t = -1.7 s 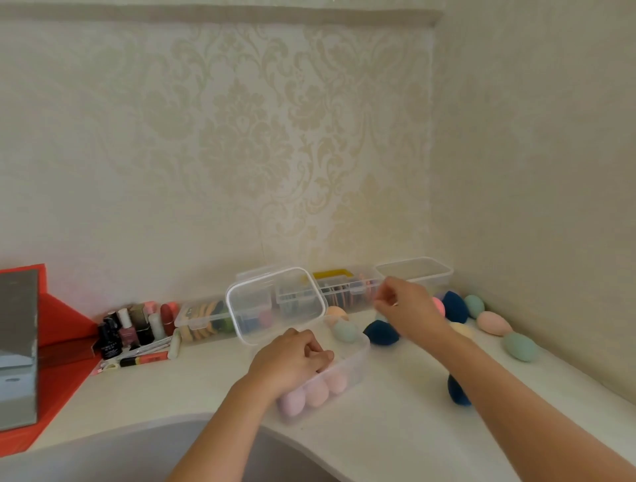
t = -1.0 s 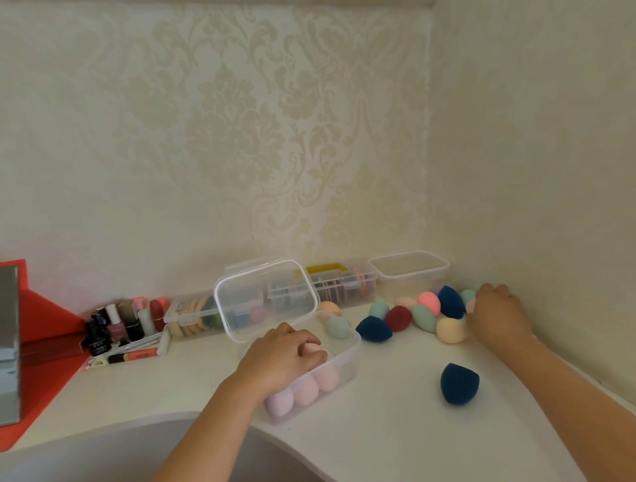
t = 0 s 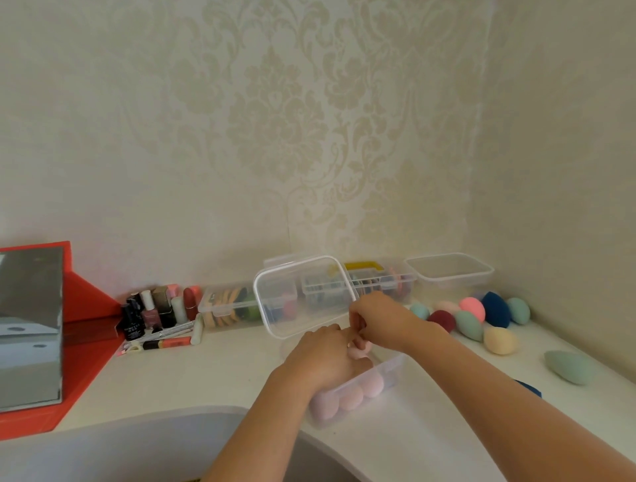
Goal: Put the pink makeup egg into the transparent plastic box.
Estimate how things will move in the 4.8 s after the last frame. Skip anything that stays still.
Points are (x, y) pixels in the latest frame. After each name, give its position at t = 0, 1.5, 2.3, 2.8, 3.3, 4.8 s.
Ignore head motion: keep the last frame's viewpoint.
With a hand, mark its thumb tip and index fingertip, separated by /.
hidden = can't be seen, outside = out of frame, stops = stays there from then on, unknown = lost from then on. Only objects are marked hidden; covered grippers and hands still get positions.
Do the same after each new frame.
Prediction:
pale pink makeup sponge: (447, 307) (421, 278) (368, 338) (376, 350) (376, 350) hidden
peach makeup sponge: (369, 312) (369, 312) (369, 312) (369, 312) (366, 307) (376, 352)
left hand: (367, 355)/(364, 345) (367, 356)/(372, 350) (366, 358)/(369, 360) (365, 355)/(381, 336) (366, 353)/(382, 340) (375, 356)/(377, 353)
right hand: (362, 327)/(357, 334) (414, 283)/(411, 268) (369, 345)/(363, 326) (379, 303)/(378, 298) (363, 323)/(361, 323) (370, 346)/(375, 347)

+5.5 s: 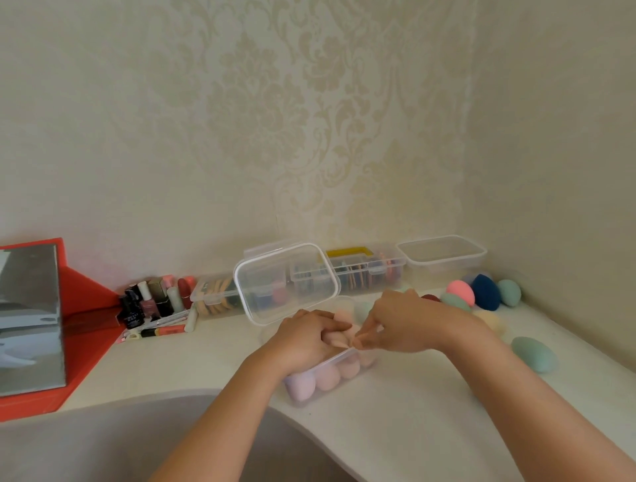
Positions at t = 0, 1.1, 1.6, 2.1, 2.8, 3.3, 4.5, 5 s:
small clear plastic box with hinged lid: (326, 358) (324, 350) (327, 347) (331, 347) (324, 316) (306, 311) (439, 204) (434, 251)
larger clear plastic box with hinged lid: (441, 261) (441, 261) (441, 261) (441, 261) (436, 260) (438, 260) (535, 212) (527, 210)
left hand: (353, 347)/(356, 328) (309, 297)/(307, 309) (347, 363)/(302, 300) (338, 377)/(306, 301) (339, 345)/(293, 279) (321, 338)/(262, 285) (447, 216)/(417, 195) (450, 271)/(428, 228)
right hand: (353, 337)/(363, 337) (354, 361)/(365, 280) (370, 367)/(354, 300) (369, 355)/(357, 312) (448, 276)/(447, 251) (443, 273)/(441, 260) (531, 250)/(552, 231) (527, 250)/(550, 228)

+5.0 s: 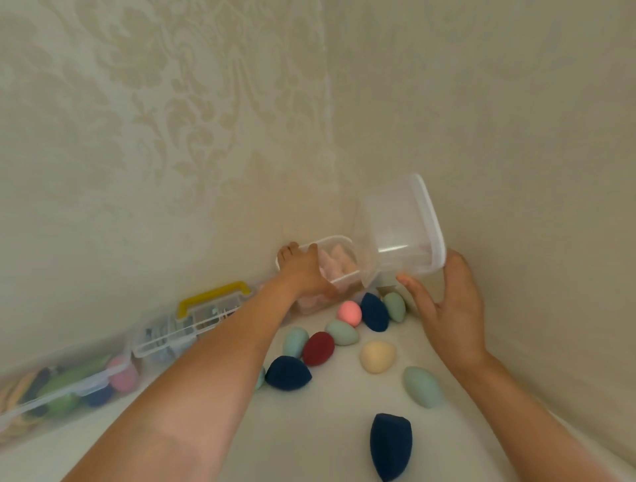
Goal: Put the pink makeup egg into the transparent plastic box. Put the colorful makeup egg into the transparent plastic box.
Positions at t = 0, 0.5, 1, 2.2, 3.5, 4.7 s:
small clear plastic box with hinged lid: (323, 270) (329, 281) hidden (327, 292) stops
larger clear plastic box with hinged lid: (399, 232) (391, 231) (308, 275) outside outside (228, 471)
left hand: (339, 293)/(312, 245) (336, 274)/(320, 270) (293, 255)/(254, 230) outside/(219, 457) outside (143, 413)/(121, 402)
right hand: (405, 275)/(422, 250) (403, 275)/(416, 246) (338, 323)/(356, 309) outside/(260, 441) outside/(262, 466) (282, 472)/(301, 441)

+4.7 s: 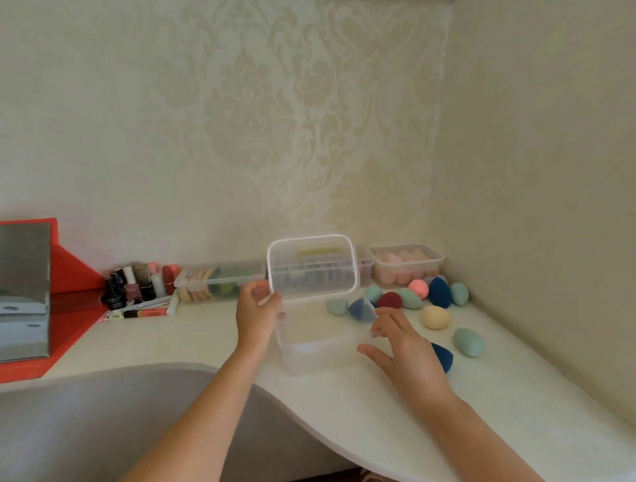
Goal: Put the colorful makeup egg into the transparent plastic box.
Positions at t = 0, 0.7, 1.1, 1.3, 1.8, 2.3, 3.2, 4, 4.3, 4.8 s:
dark blue makeup sponge: (441, 358) (414, 344) (369, 277) (332, 282) (299, 342) (295, 350) (297, 359) stops
dark blue makeup sponge: (363, 310) (363, 310) (363, 310) (363, 310) (363, 310) (363, 310) (362, 305) (310, 304) (312, 300) (307, 314)
left hand: (280, 295)/(269, 286) (283, 311)/(274, 317) (285, 315)/(278, 313) (286, 314)/(279, 312) (282, 311)/(279, 302) (279, 310)/(289, 304) (288, 331)/(290, 350) stops
right hand: (358, 341)/(371, 333) (408, 348)/(416, 324) (361, 274)/(356, 256) (317, 292)/(327, 269) (294, 341)/(285, 340) (286, 341)/(295, 338) (352, 304)/(351, 296) (312, 301)/(302, 289) (314, 293)/(289, 290) (303, 320)/(299, 307)

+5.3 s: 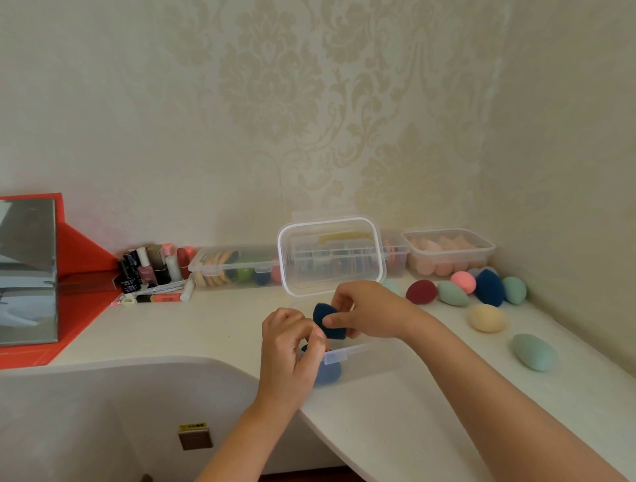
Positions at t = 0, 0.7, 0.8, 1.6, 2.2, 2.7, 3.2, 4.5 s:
larger clear plastic box with hinged lid: (358, 343) (359, 346) (360, 347) (359, 342) (370, 336) stops
dark blue makeup sponge: (325, 366) (326, 370) (327, 370) (332, 363) (338, 359) (340, 352) stops
dark blue makeup sponge: (330, 321) (312, 344) (312, 344) (325, 339) (326, 335) hidden hidden hidden
dark blue makeup sponge: (489, 287) (489, 287) (489, 287) (484, 280) (384, 259) (343, 307) (337, 313) (336, 326)
left hand: (313, 326)/(319, 349) (314, 325)/(322, 349) (316, 324)/(321, 349) (329, 323)/(317, 345) (348, 329)/(333, 347) (361, 361)/(337, 340) (364, 368)/(340, 343) (368, 368)/(347, 343)
right hand: (321, 320)/(334, 316) (316, 339)/(315, 333) (322, 337)/(316, 339) (479, 284)/(474, 280) (384, 258)/(381, 241) (344, 302)/(332, 291) (343, 306)/(329, 299) (344, 321)/(331, 327)

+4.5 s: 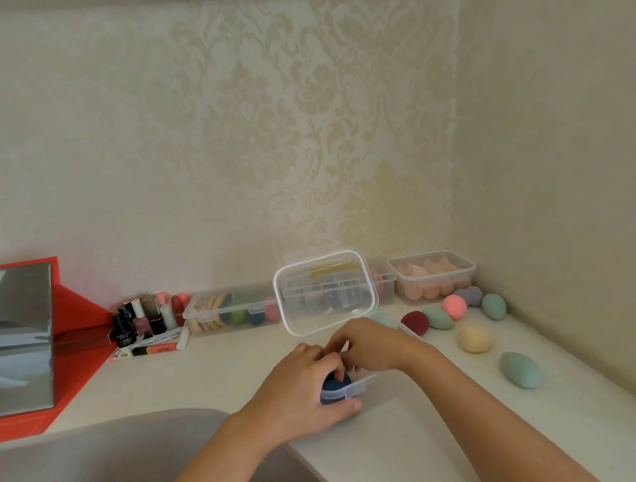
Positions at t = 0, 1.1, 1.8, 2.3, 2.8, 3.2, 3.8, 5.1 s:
larger clear plastic box with hinged lid: (363, 371) (335, 373) (345, 369) stops
dark blue makeup sponge: (336, 390) (307, 398) stops
mint green makeup sponge: hidden (383, 281) (342, 383) (336, 388) stops
mint green makeup sponge: (382, 319) (382, 319) (382, 319) (382, 319) (385, 316) (393, 319) (338, 312) (333, 354)
left hand: (363, 403)/(342, 379) (328, 376)/(325, 370) (308, 364)/(328, 371) (309, 365)/(334, 371) (344, 365)/(334, 374) (338, 359)/(317, 385) (340, 376)/(324, 376) (355, 364)/(334, 348)
right hand: (337, 356)/(325, 363) (380, 285)/(382, 263) (331, 368)/(320, 367) (333, 362)/(330, 357) (375, 322)/(368, 313) (387, 331)/(381, 320) (327, 301)/(331, 304) (344, 357)/(333, 343)

